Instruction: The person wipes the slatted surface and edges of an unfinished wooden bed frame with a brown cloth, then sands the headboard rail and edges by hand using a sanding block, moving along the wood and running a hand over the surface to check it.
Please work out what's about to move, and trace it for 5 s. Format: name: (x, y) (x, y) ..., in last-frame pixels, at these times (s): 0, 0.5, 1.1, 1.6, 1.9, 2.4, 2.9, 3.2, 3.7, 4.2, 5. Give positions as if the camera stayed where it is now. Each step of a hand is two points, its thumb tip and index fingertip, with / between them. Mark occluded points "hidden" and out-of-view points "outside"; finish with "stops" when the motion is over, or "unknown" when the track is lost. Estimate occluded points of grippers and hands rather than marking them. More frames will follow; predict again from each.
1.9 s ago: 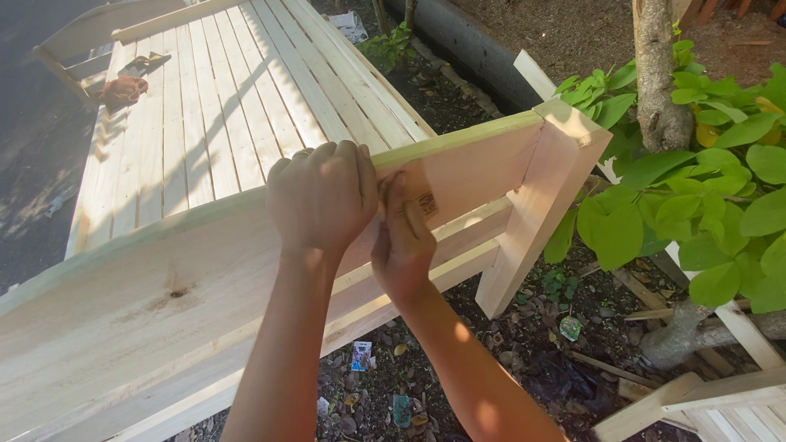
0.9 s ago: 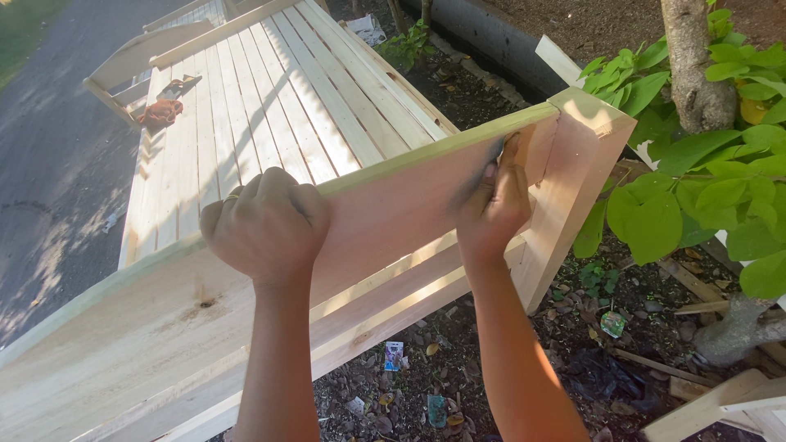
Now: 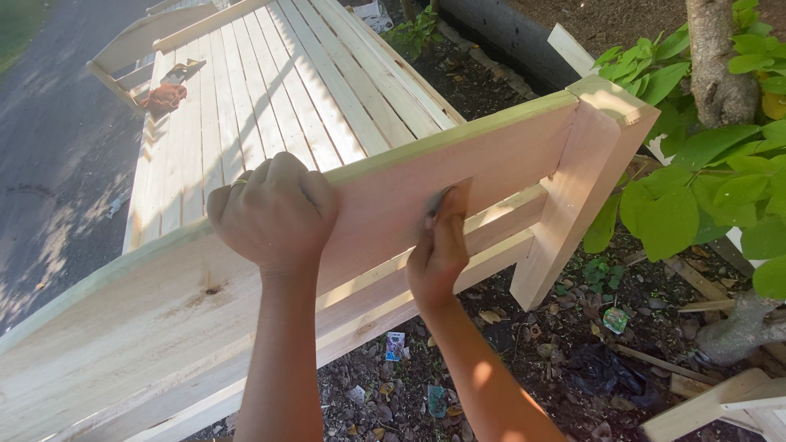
folded brown and black sandpaper: (453, 200) (385, 249) (415, 239) (320, 283) (335, 282) (300, 304) (336, 254) (301, 293) (334, 260) (292, 289) (268, 324)
left hand: (288, 175)/(295, 201) (296, 174)/(298, 197) (257, 208)/(264, 202) (136, 259)/(140, 293) (144, 257)/(141, 291) (145, 258)/(144, 295) (152, 259)/(146, 295) (154, 260)/(151, 294) (157, 259)/(150, 297) (158, 258)/(150, 295) (159, 257)/(153, 290)
right hand: (443, 216)/(459, 185) (377, 260)/(386, 230) (400, 253)/(426, 227) (311, 296)/(330, 267) (325, 285)/(346, 256) (296, 317)/(296, 286) (319, 288)/(327, 262) (297, 309)/(299, 280) (313, 294)/(328, 262) (285, 311)/(295, 277) (267, 321)/(249, 289)

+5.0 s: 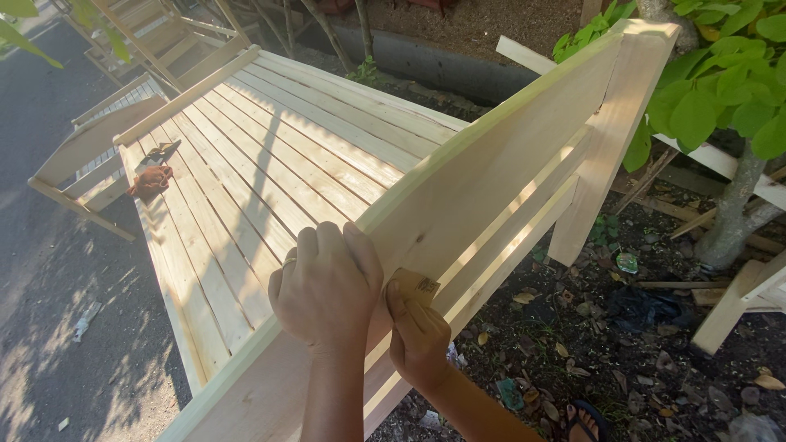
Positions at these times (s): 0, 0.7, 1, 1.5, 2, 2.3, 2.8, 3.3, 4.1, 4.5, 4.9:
folded brown and black sandpaper: (415, 287) (416, 262) (423, 242) (406, 296) (430, 263) (426, 287) (448, 189) (438, 202) (511, 117) (477, 151) (364, 297)
left hand: (343, 223)/(341, 258) (342, 225)/(342, 258) (340, 223)/(341, 259) (339, 225)/(342, 261) (337, 225)/(340, 261) (335, 225)/(340, 262) (330, 226)/(330, 261) (314, 227)/(318, 257) (304, 231)/(313, 263) (297, 233)/(313, 262) (302, 219)/(310, 235)
right hand: (405, 292)/(395, 255) (399, 296)/(392, 261) (406, 288)/(404, 245) (392, 302)/(384, 265) (421, 285)/(419, 250) (418, 285)/(410, 248) (438, 234)/(436, 197) (434, 241)/(423, 209) (487, 129)/(479, 143) (469, 175)/(464, 161) (343, 333)/(323, 327)

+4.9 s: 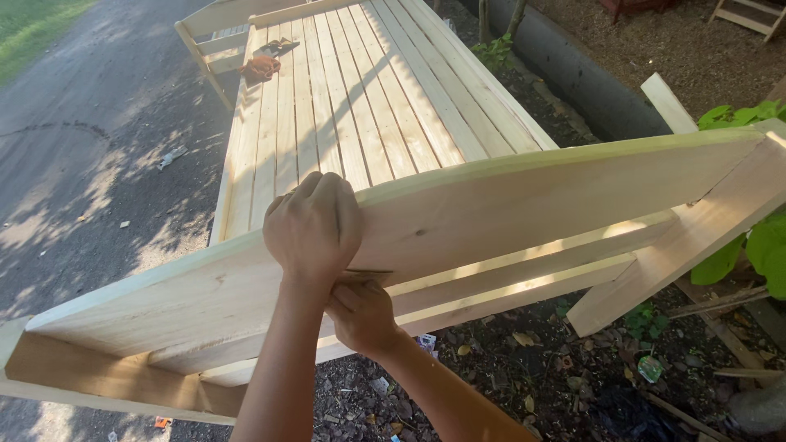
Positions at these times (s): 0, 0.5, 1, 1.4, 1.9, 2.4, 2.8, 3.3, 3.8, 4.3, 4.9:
folded brown and black sandpaper: (366, 275) (376, 314) (327, 282) (346, 245) (295, 218) (360, 232) (338, 237) (328, 236) (343, 225) (368, 217) (327, 218)
left hand: (339, 187)/(338, 203) (348, 308)/(355, 294) (331, 273)/(318, 254) (379, 229)/(344, 220) (312, 223)/(273, 224) (379, 217)/(343, 214) (370, 211)/(331, 210) (345, 234)/(321, 228) (363, 212)/(335, 209) (374, 196)/(336, 194) (369, 210)/(334, 208)
right hand: (333, 294)/(319, 280) (388, 292)/(381, 297) (430, 187)/(421, 181) (382, 172)/(381, 143) (340, 182)/(359, 152) (346, 178)/(368, 152) (352, 174)/(372, 147) (351, 172)/(372, 146) (351, 170)/(371, 143) stops

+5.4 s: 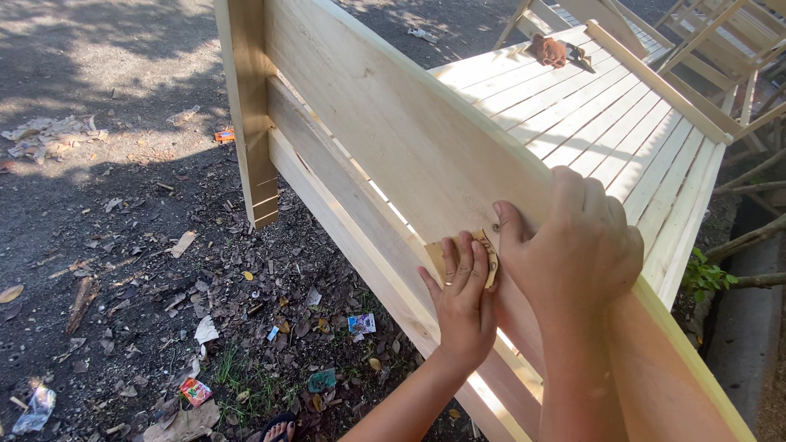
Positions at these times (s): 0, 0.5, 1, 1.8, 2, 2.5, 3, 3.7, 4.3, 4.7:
folded brown and black sandpaper: (464, 258) (453, 194) (448, 213) (450, 235) (450, 193) (462, 240) (445, 189) (474, 229) (470, 243) (445, 207)
left hand: (487, 252)/(478, 210) (477, 223)/(465, 182) (471, 234)/(463, 194) (473, 238)/(468, 200) (474, 235)/(468, 196) (484, 245)/(480, 201) (465, 219)/(455, 180) (483, 237)/(474, 196) (481, 263)/(478, 230) (464, 231)/(448, 194)
right hand: (504, 207)/(554, 183) (505, 206)/(553, 182) (504, 205)/(554, 186) (503, 206)/(553, 187) (504, 209)/(554, 188) (504, 208)/(553, 186) (501, 207)/(552, 189) (511, 198)/(552, 197) (508, 197)/(549, 197) (506, 197)/(547, 206)

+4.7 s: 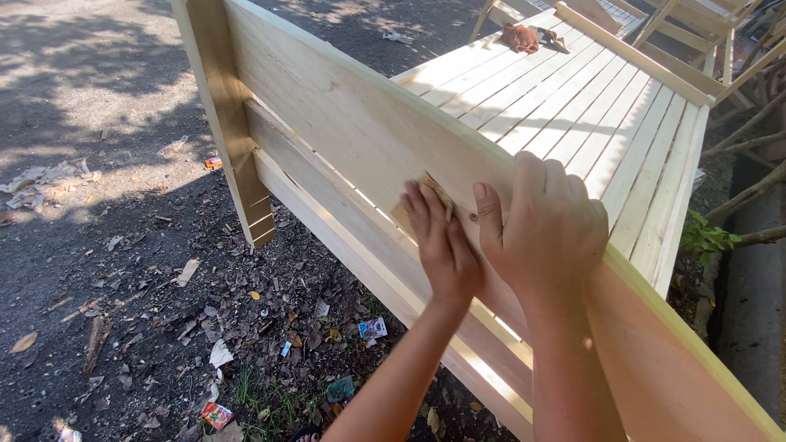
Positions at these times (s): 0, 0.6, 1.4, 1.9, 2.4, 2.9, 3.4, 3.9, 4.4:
folded brown and black sandpaper: (426, 200) (351, 147) (389, 185) (401, 189) (328, 97) (314, 55) (291, 18) (278, 49) (281, 49)
left hand: (448, 221)/(427, 187) (363, 163)/(342, 138) (410, 204)/(388, 180) (419, 208)/(396, 181) (340, 113)/(323, 95) (332, 69)/(315, 48) (311, 43)/(295, 21) (295, 69)/(278, 47) (295, 71)/(280, 48)
right hand: (477, 182)/(518, 185) (479, 178)/(522, 183) (488, 181)/(529, 175) (486, 180)/(529, 159) (492, 187)/(536, 165) (517, 176)/(544, 167) (392, 107)/(402, 73) (386, 124)/(403, 81) (344, 98)/(364, 49)

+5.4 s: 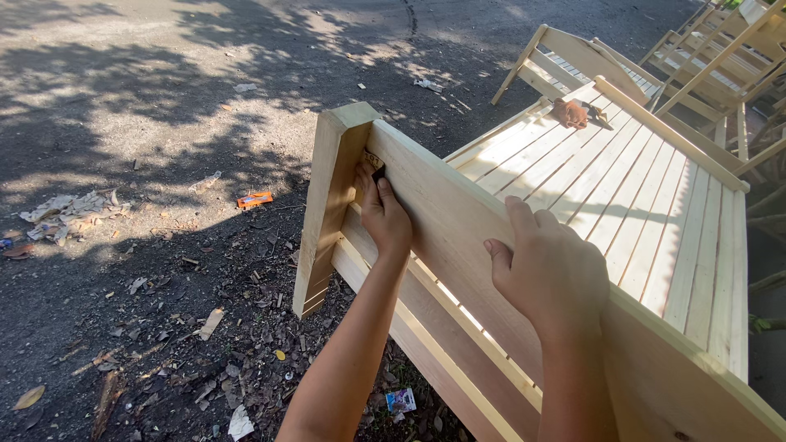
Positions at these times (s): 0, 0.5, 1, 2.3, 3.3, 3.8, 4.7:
folded brown and black sandpaper: (372, 166) (373, 187) (384, 208) (370, 161) (406, 179) (407, 156) (401, 127)
left hand: (389, 190)/(377, 172) (388, 206)/(376, 188) (387, 207)/(373, 188) (385, 189)/(373, 166) (420, 204)/(407, 175) (423, 182)/(410, 153) (419, 130)/(420, 121)
right hand: (490, 245)/(515, 204) (485, 240)/(510, 198) (486, 241)/(510, 198) (486, 238)/(510, 201) (518, 244)/(541, 216) (518, 246)/(540, 228) (516, 244)/(539, 229)

